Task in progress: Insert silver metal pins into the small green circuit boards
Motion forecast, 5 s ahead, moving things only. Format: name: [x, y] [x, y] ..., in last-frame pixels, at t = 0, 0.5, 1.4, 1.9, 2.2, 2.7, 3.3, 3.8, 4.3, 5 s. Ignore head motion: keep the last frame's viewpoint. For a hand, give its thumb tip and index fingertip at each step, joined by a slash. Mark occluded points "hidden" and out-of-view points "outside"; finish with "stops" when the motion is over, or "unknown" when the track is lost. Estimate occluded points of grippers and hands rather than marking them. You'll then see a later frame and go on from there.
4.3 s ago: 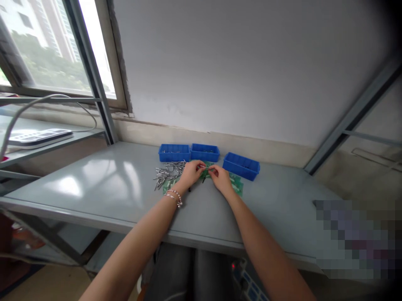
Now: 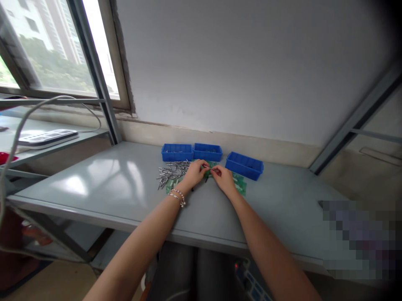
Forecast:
silver metal pin: [208, 167] [208, 167] [207, 167] [207, 168] [198, 160] [165, 153] [165, 154] hidden hidden hidden
left hand: [208, 168]/[209, 168] [206, 170]/[208, 167] [206, 170]/[207, 168] [209, 171]/[210, 168] [200, 161]/[201, 160] [165, 151]/[164, 151] [167, 152]/[166, 151] [168, 153]/[167, 150] [183, 158]/[185, 154] [186, 169]/[188, 167]

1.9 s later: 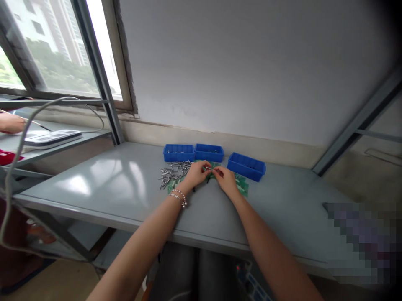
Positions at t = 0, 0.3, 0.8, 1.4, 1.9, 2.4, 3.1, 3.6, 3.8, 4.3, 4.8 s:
silver metal pin: [209, 169] [199, 160] [167, 154] [167, 154] hidden hidden hidden hidden hidden hidden hidden
silver metal pin: hidden hidden hidden hidden hidden hidden [189, 166] [188, 159] [190, 160] [202, 164] [206, 166]
left hand: [210, 171]/[212, 168] [202, 162]/[203, 161] [167, 152]/[166, 151] [169, 153]/[168, 151] [170, 154]/[169, 150] [185, 159]/[187, 155] [188, 169]/[189, 167] [191, 160]/[192, 160] [193, 161]/[193, 157] [210, 166]/[207, 163] [213, 168]/[210, 165]

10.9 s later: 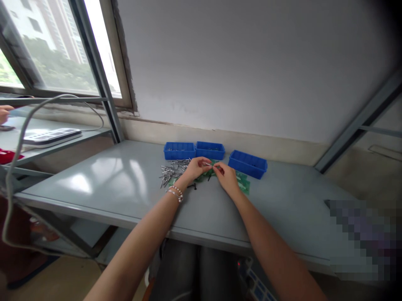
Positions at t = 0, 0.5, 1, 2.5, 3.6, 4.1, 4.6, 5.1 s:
silver metal pin: [210, 165] [211, 165] [211, 166] [176, 150] hidden hidden hidden hidden
silver metal pin: hidden hidden hidden hidden [191, 163] [195, 161] [205, 163] [206, 163]
left hand: [213, 168]/[212, 164] [213, 167]/[212, 165] [213, 168]/[212, 166] [180, 149]/[179, 147] [189, 169]/[191, 168] [196, 162]/[196, 162] [210, 165]/[208, 165] [210, 164]/[208, 164]

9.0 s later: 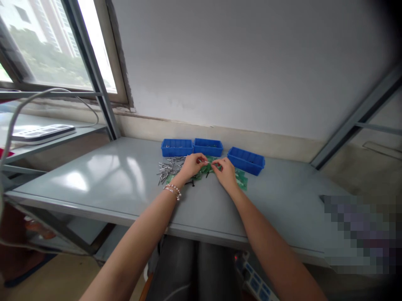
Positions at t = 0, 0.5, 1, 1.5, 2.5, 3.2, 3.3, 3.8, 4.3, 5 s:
silver metal pin: [208, 162] [208, 162] [208, 162] [208, 162] [187, 148] [172, 147] hidden hidden hidden hidden
silver metal pin: hidden hidden hidden hidden hidden hidden hidden hidden [186, 167] [198, 156]
left hand: [207, 163]/[207, 163] [207, 162]/[207, 163] [208, 162]/[207, 163] [209, 162]/[208, 163] [190, 147]/[189, 147] [175, 147]/[172, 144] [176, 147]/[174, 144] [183, 160]/[183, 157] [186, 170]/[186, 167] [202, 155]/[199, 154]
right hand: [213, 164]/[212, 164] [213, 164]/[211, 162] [214, 164]/[212, 163] [214, 165]/[212, 163] [214, 166]/[213, 162] [214, 167]/[213, 162] [214, 167]/[213, 162] [214, 167]/[213, 163] [213, 168]/[211, 165] [205, 170]/[206, 166]

